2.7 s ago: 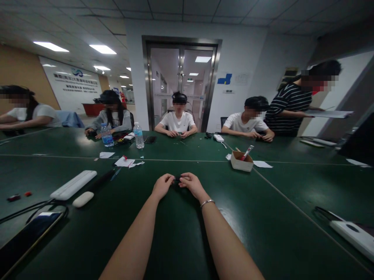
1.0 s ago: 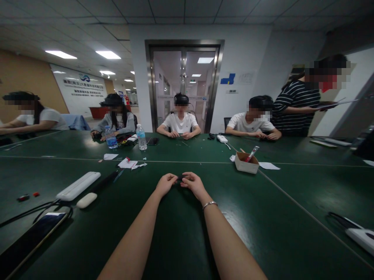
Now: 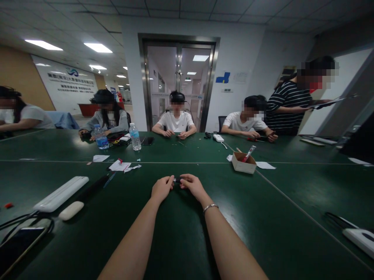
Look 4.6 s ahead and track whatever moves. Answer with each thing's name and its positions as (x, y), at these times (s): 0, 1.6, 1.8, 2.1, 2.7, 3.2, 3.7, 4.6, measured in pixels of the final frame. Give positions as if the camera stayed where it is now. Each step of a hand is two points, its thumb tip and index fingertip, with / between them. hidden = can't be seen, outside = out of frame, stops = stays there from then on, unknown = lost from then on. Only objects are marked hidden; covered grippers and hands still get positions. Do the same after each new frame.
left hand: (183, 177)/(183, 186) (182, 180)/(184, 177) unknown

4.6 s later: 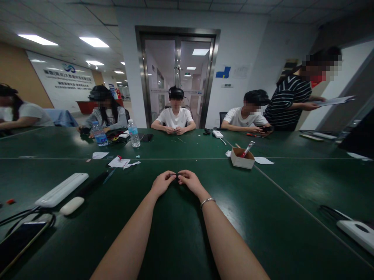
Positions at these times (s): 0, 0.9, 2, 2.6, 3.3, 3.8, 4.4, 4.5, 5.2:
small black USB device: (177, 177) (174, 174) (174, 175) (181, 173) (182, 171) (182, 168) (181, 164) stops
left hand: (185, 178)/(186, 176) (182, 174)/(183, 173) (183, 175)/(183, 175) (192, 172)/(192, 174) (188, 171)/(192, 171) (191, 165)/(194, 169) (189, 162)/(191, 164) (188, 162)/(190, 164) (183, 163)/(186, 164)
right hand: (188, 177)/(188, 175) (189, 168)/(190, 162) (211, 176)/(215, 170) (195, 169)/(192, 172) (194, 167)/(195, 173) (196, 166)/(195, 171) (193, 161)/(190, 166) (193, 162)/(190, 166) (189, 167)/(189, 163)

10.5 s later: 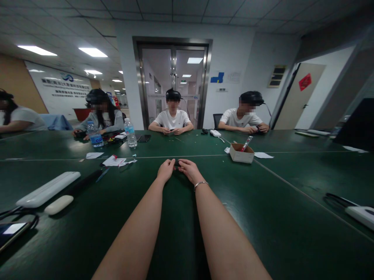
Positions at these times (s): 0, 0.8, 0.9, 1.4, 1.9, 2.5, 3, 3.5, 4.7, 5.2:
left hand: (185, 161)/(185, 168) (180, 163)/(180, 163) (182, 165)/(182, 164) (183, 163)/(183, 165) (183, 163)/(184, 165) (183, 163)/(184, 165) (184, 162)/(185, 167) (183, 162)/(185, 165) stops

